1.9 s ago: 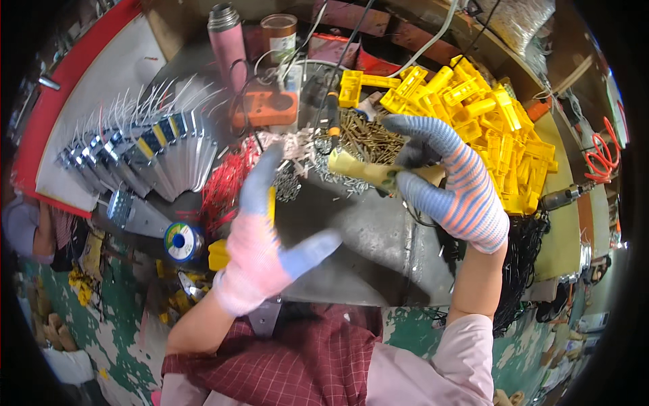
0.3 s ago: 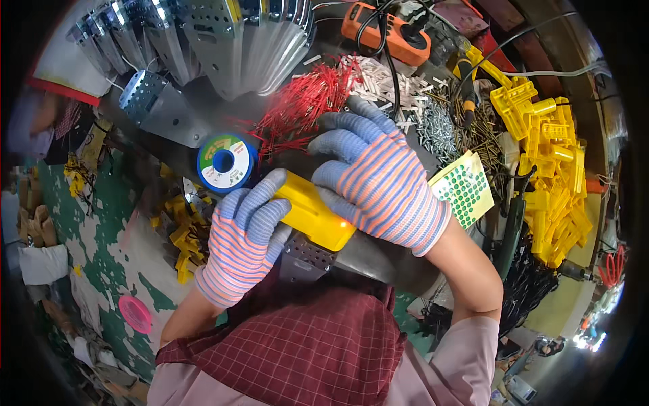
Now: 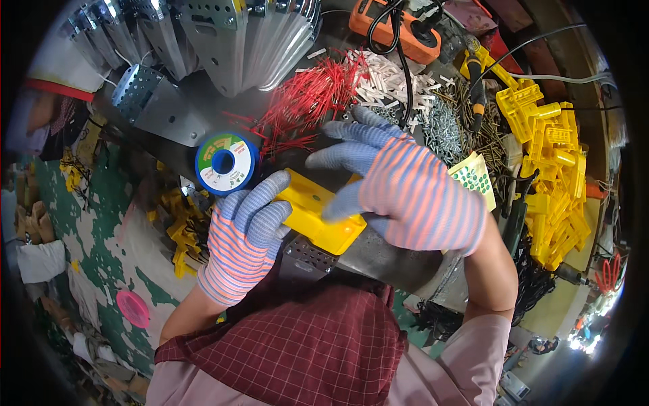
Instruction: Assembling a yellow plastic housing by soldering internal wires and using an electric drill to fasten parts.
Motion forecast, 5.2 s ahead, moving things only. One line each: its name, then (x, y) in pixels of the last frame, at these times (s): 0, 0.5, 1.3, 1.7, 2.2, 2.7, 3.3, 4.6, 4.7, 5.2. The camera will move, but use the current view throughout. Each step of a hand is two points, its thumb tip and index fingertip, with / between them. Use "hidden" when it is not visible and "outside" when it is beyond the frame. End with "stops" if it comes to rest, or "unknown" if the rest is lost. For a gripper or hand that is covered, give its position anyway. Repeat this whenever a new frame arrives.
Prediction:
green dot sticker sheets: (473, 183) (473, 183) (473, 183) (473, 183) (473, 183) (473, 183) (473, 183) (434, 215) (429, 219) (435, 211)
assembled yellow tool with cord: (318, 214) (264, 275) (143, 239) (174, 232) hidden hidden hidden hidden hidden hidden
perforated metal plate with wires: hidden hidden hidden hidden hidden (97, 130) (377, 236) (349, 231) (351, 233) (355, 238)
black-handled wire snips: hidden hidden hidden hidden hidden hidden (510, 186) (436, 263) (444, 268) (411, 263)
left hand: (278, 227)/(284, 208) (286, 252)/(253, 237) (55, 259)/(62, 254) (158, 247)/(160, 237) (132, 108)/(107, 109) (79, 130)/(67, 122) (375, 230)/(397, 213) (392, 260)/(398, 252) (397, 262)/(402, 254) (392, 268)/(408, 256)
right hand: (358, 198)/(340, 185) outside (455, 206)/(449, 176) (453, 225)/(449, 207) (399, 256)/(399, 246) (465, 230)/(467, 218) (502, 209)/(504, 203) (432, 280)/(445, 275) (441, 281)/(454, 279) (403, 279)/(416, 275)

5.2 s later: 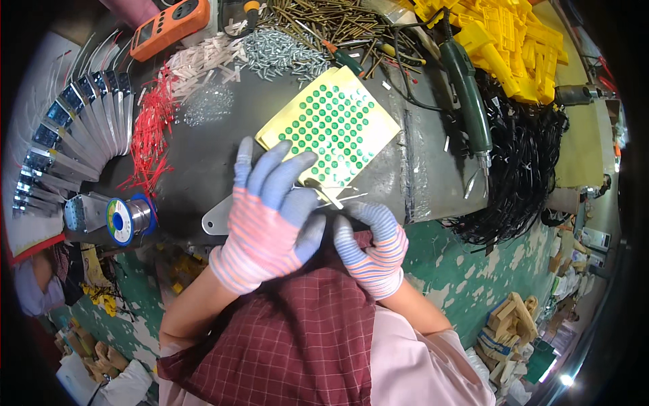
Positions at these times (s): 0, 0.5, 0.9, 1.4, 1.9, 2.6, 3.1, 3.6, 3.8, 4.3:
green dot sticker sheets: (330, 129) (330, 129) (318, 132) (377, 15) (371, 19) stops
perforated metal plate with wires: (229, 215) (267, 206) (274, 209) (269, 206) (273, 207) (280, 203) (265, 204) stops
black-handled wire snips: (333, 200) (315, 207) hidden hidden hidden hidden hidden hidden hidden hidden
yellow plastic housing half: hidden hidden hidden hidden outside outside (471, 108) (210, 165) (195, 157) (231, 122)
left hand: (313, 218)/(311, 197) (301, 221)/(290, 166) (293, 222)/(282, 168) (291, 223)/(282, 168) (294, 224)/(285, 169) (300, 224)/(294, 170) (326, 248)/(252, 160) (211, 229)/(179, 204) (202, 217)/(174, 195) (236, 182)/(203, 159)
right hand: (338, 222)/(347, 210) (315, 219)/(317, 199) (356, 130)/(372, 114) (434, 21)/(437, 0) (487, 56)/(499, 50) outside (476, 170)/(462, 100) (310, 40)/(303, 29) (300, 35)/(301, 24) (340, 43)/(331, 40)

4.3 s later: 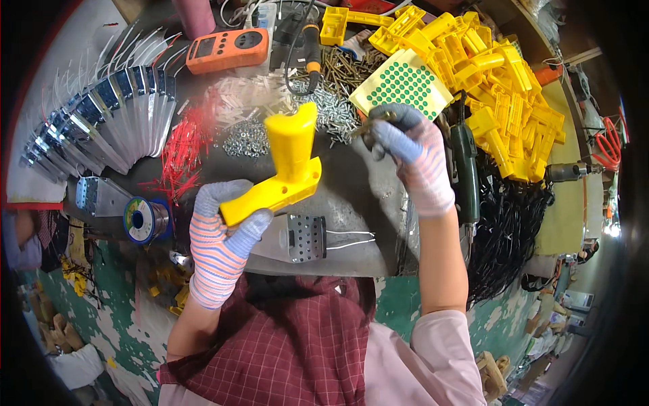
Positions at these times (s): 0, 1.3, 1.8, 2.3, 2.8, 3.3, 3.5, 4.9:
yellow plastic housing half: (287, 173) (338, 177) (378, 198) (357, 218) (350, 217) (348, 221) (350, 220) (340, 217)
long brass screws: (369, 126) (360, 190) hidden hidden hidden hidden hidden hidden
dark green electric drill: (465, 175) (465, 175) (465, 175) (465, 175) (465, 175) (465, 175) (465, 175) (480, 240)
left hand: (266, 217)/(240, 190) (319, 218)/(297, 192) (341, 245)/(327, 184) (327, 261)/(318, 212) (327, 262)/(318, 215) (327, 259)/(321, 214) (328, 260)/(323, 215) (322, 257)/(318, 213)
right hand: (376, 123)/(369, 116) (351, 198)/(356, 185) (384, 219)/(368, 195) (363, 245)/(372, 216) (358, 243)/(364, 218) (328, 276)/(365, 221) (359, 268)/(369, 245) (517, 231)/(487, 184)

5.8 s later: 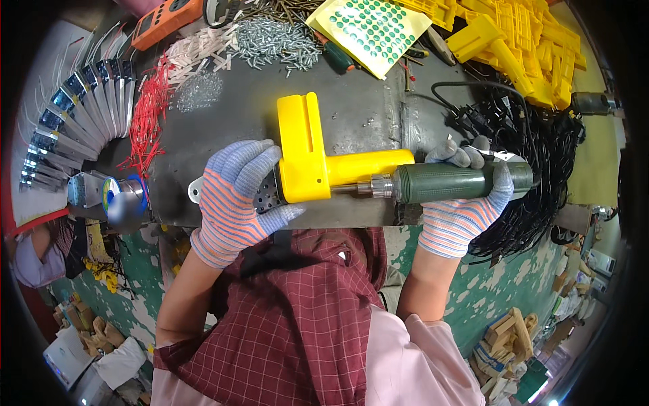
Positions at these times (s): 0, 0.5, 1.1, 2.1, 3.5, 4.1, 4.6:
perforated metal plate with wires: (260, 192) (259, 190) (247, 186) (252, 177) (249, 173) (258, 191) (245, 186)
yellow plastic housing half: (310, 157) (320, 160) (324, 159) (320, 156) (316, 160) (311, 161) (317, 159)
dark green electric drill: (453, 182) (447, 178) (453, 177) (449, 179) (449, 180) (446, 147) (445, 144)
left hand: (295, 209)/(280, 152) (297, 214)/(275, 152) (213, 114)/(213, 99) (263, 204)/(257, 197) (270, 201)/(264, 189) (275, 167)/(267, 150) (211, 125)/(207, 110)
right hand: (506, 169)/(481, 136) (507, 169)/(481, 125) (513, 169)/(486, 125) (516, 170)/(486, 122) (518, 175)/(493, 127) (510, 140)/(483, 104) (506, 130)/(478, 98)

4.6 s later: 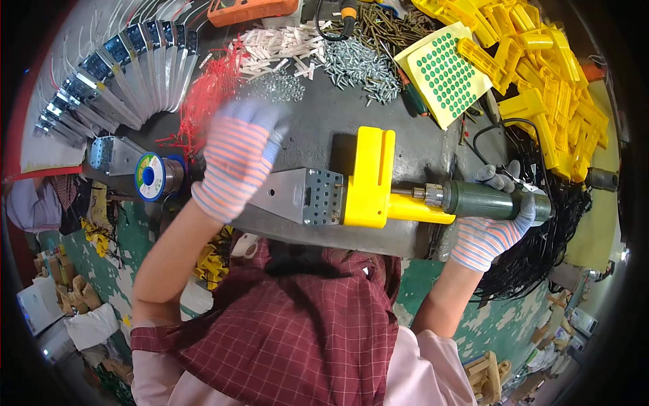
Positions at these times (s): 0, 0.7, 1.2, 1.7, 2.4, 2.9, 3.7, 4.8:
perforated metal plate with wires: (300, 196) (310, 195) (311, 196) (309, 196) (309, 196) (309, 196) (311, 197) (261, 148)
yellow plastic housing half: (375, 188) (373, 188) (373, 189) (375, 190) (374, 187) (375, 188) (377, 190) (343, 109)
dark green electric drill: (486, 201) (485, 203) (486, 209) (486, 209) (486, 207) (487, 208) (488, 210) (484, 160)
left hand: (278, 128)/(278, 112) (324, 191)/(317, 185) (327, 198)/(327, 187) (325, 199)/(331, 184) (326, 192)/(322, 181) (329, 193)/(325, 184) (326, 199)/(334, 183) (238, 140)/(245, 117)
right hand: (531, 197)/(514, 164) (532, 201)/(514, 168) (533, 210)/(520, 182) (533, 212)/(519, 179) (535, 210)/(519, 173) (535, 212)/(518, 175) (535, 217)/(520, 180) (476, 161)/(496, 131)

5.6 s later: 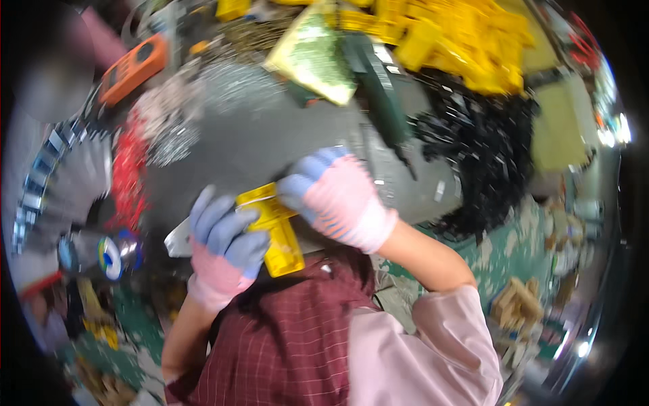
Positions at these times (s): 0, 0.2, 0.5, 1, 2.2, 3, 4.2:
perforated metal plate with wires: (193, 235) (200, 232) (199, 234) (198, 239) (206, 233) stops
black power cord: hidden hidden hidden (487, 157) (550, 178) (370, 198) (373, 168)
left hand: (262, 241)/(257, 235) (267, 245)/(264, 240) (266, 241)/(258, 235) (265, 235)/(259, 229) (393, 358)/(412, 283) (309, 281)/(306, 265) (205, 136)/(201, 126)
right hand: (293, 200)/(290, 188) (306, 181)/(304, 173) (467, 154)/(476, 153) (478, 153)/(486, 149) unknown

